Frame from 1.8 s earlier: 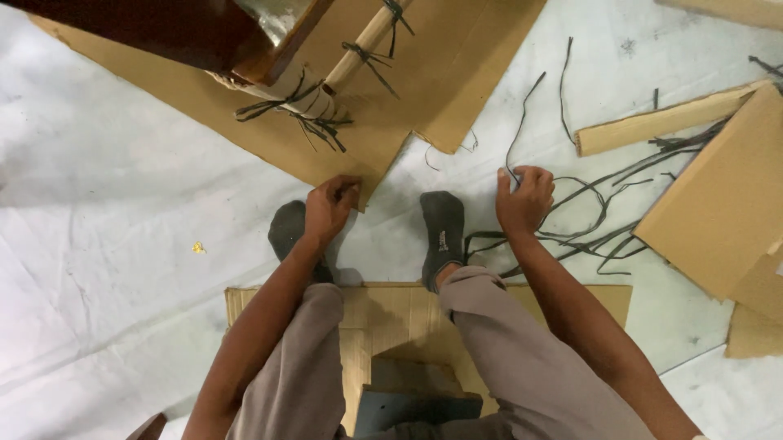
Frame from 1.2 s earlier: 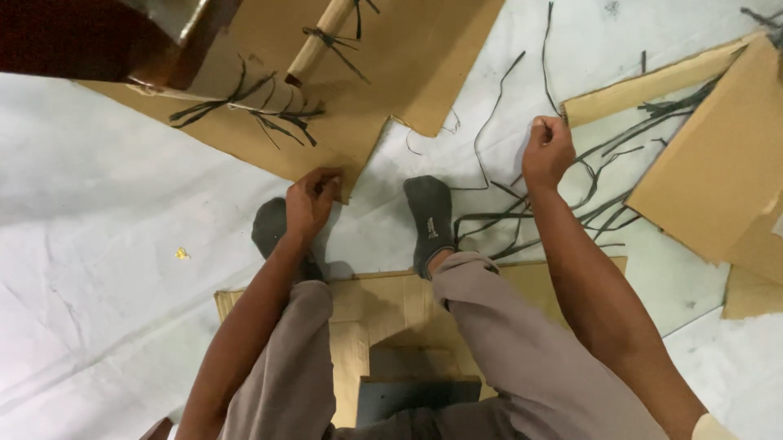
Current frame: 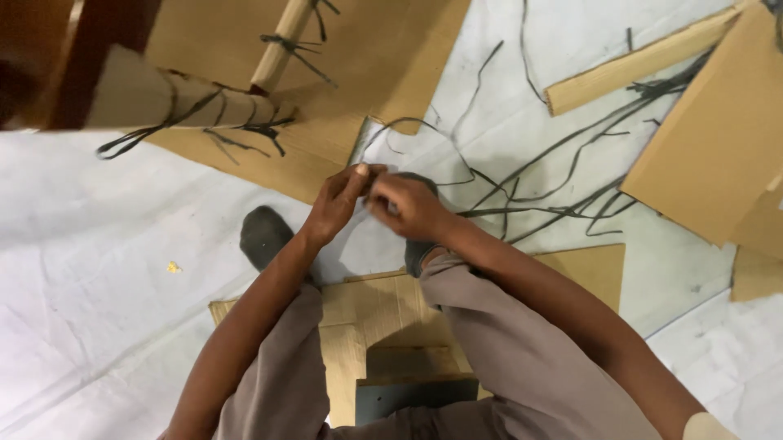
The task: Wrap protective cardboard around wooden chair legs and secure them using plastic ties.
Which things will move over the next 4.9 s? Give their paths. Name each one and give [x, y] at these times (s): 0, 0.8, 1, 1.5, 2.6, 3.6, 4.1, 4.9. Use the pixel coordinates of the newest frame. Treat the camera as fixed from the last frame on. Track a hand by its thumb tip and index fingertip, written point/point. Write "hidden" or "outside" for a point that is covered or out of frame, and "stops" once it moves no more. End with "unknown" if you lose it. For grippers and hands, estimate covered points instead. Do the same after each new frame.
black plastic tie: [428, 127] [312, 167] [312, 171] [413, 46] [262, 125] [254, 137] stops
left hand: [362, 168]/[383, 171] [337, 160]/[353, 162] [315, 152]/[330, 151] [258, 110]/[254, 94] [275, 97]/[285, 72] [314, 126]/[320, 126] [316, 128]/[322, 131] [321, 123]/[325, 129]
right hand: [372, 200]/[379, 198] [345, 174]/[343, 162] [352, 161]/[358, 165] [459, 60]/[457, 62] [327, 97]/[316, 97] [325, 133]/[327, 128] [332, 144]/[324, 135] [319, 161]/[318, 155]

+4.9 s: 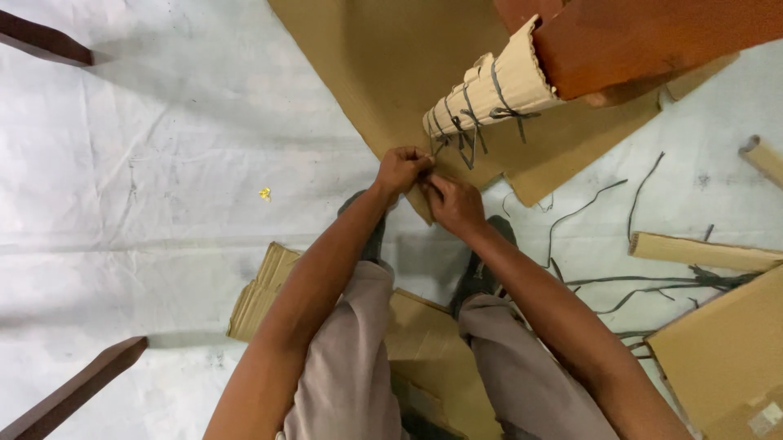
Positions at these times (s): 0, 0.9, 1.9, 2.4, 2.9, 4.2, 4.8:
black plastic tie: [432, 147] [430, 140] [432, 136] [435, 133] [436, 139] [435, 130] [436, 132]
left hand: [432, 159]/[430, 164] [425, 165]/[424, 155] [421, 129]/[432, 136] [436, 138]/[438, 146] [429, 158]/[432, 148] [411, 135]/[416, 127] [424, 151]/[430, 146]
right hand: [426, 188]/[426, 182] [434, 151]/[433, 146] [439, 149]/[441, 146] [444, 143]/[449, 134] [441, 155]/[443, 149] [458, 149]/[468, 137] [442, 143]/[438, 134]

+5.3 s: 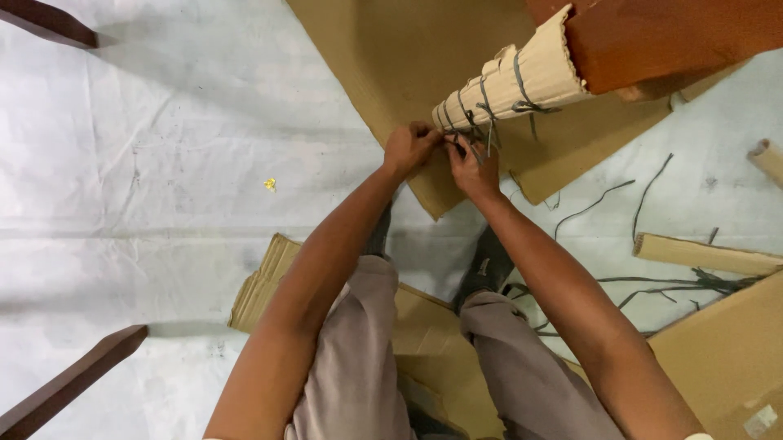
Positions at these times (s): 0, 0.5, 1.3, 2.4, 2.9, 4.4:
black plastic tie: [443, 131] [443, 135] [450, 136] [449, 135] [449, 126] outside
left hand: [438, 129]/[436, 140] [446, 126]/[444, 131] [446, 129]/[437, 139] [440, 148]/[441, 136] [435, 135]/[434, 131] [419, 149]/[419, 144]
right hand: [447, 144]/[447, 138] [457, 149]/[461, 139] [456, 138]/[468, 131] [449, 145]/[450, 140] [449, 147]/[460, 139] [484, 154]/[485, 150]

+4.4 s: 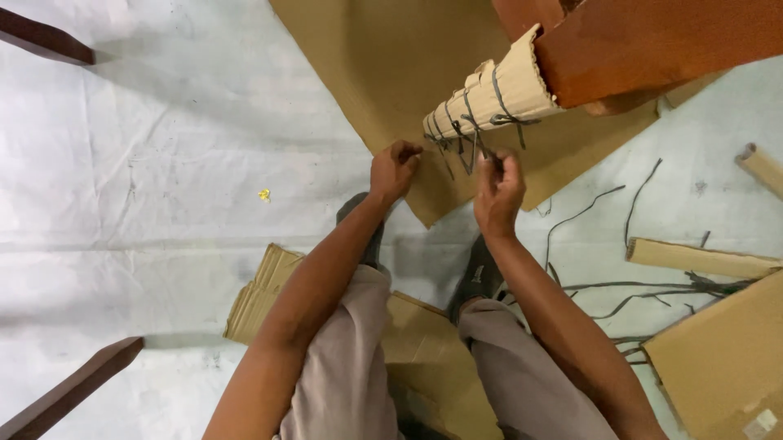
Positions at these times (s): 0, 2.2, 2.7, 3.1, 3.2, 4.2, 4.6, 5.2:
wooden chair: [618, 51] outside outside outside outside outside outside [771, 42]
large flat cardboard sheet: [453, 77] [453, 77] [524, 74] [507, 85] [504, 81] [503, 34] [490, 44] [477, 104]
right hand: [479, 159]/[480, 156] outside outside outside outside outside outside outside

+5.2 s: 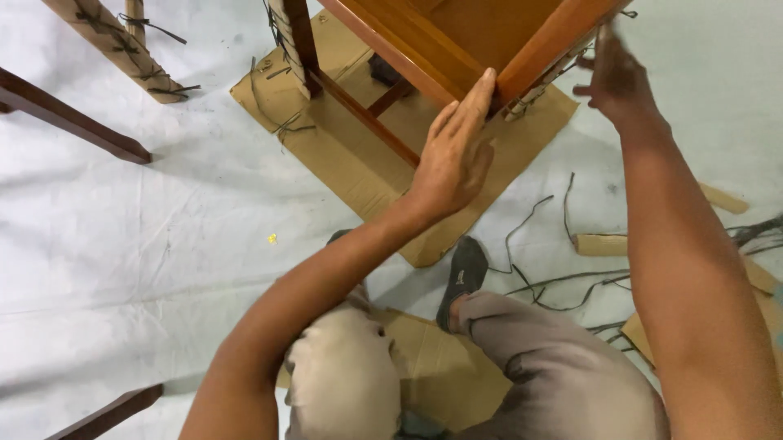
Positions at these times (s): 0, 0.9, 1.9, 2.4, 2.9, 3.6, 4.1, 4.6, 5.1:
wooden chair: [447, 55] [446, 125] stops
folded cardboard strip: [612, 246] [612, 246] [612, 246] [612, 246] [612, 246] [653, 312] [630, 288] [549, 294] [472, 234]
left hand: [484, 147]/[488, 74] [519, 259]/[512, 237] [517, 319]/[521, 305] [505, 322]/[510, 307] [482, 313]/[491, 295] [467, 296]/[478, 275] [494, 282]/[508, 257] [541, 289]/[548, 252] [465, 232]/[455, 216]
right hand: [586, 57]/[591, 26] [527, 280]/[530, 255] [599, 342]/[608, 337] [586, 339]/[590, 327] [592, 326]/[575, 302] [590, 321]/[575, 302] [587, 281]/[576, 265] [591, 259]/[570, 252] [523, 226]/[518, 218]

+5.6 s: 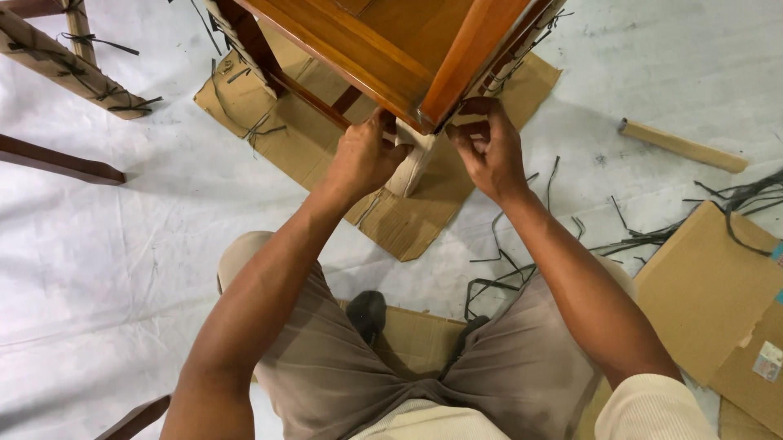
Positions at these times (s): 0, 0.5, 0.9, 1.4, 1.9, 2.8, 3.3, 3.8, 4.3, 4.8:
folded cardboard strip: [414, 156] [412, 154] [413, 150] [409, 164] [409, 164] [409, 164] [409, 164] [409, 164] [401, 146] [405, 141]
black plastic tie: [494, 225] [494, 225] [494, 225] [494, 225] [494, 225] [501, 235] [526, 216] [501, 206] [484, 193] [444, 188]
left hand: [406, 146]/[397, 116] [410, 155]/[407, 126] [391, 169]/[380, 159] [456, 226]/[445, 213] [473, 231]/[464, 217] [488, 231]/[490, 211] [530, 211]/[532, 218] [456, 207]/[456, 201] [421, 168]/[379, 115] [429, 141]/[407, 110]
right hand: [453, 132]/[461, 111] [446, 134]/[450, 118] [455, 138]/[458, 110] [497, 195]/[498, 184] [500, 267]/[497, 253] [511, 245]/[505, 239] [549, 198]/[538, 184] [508, 192]/[511, 203] [487, 117]/[483, 126] [437, 134]/[432, 129]

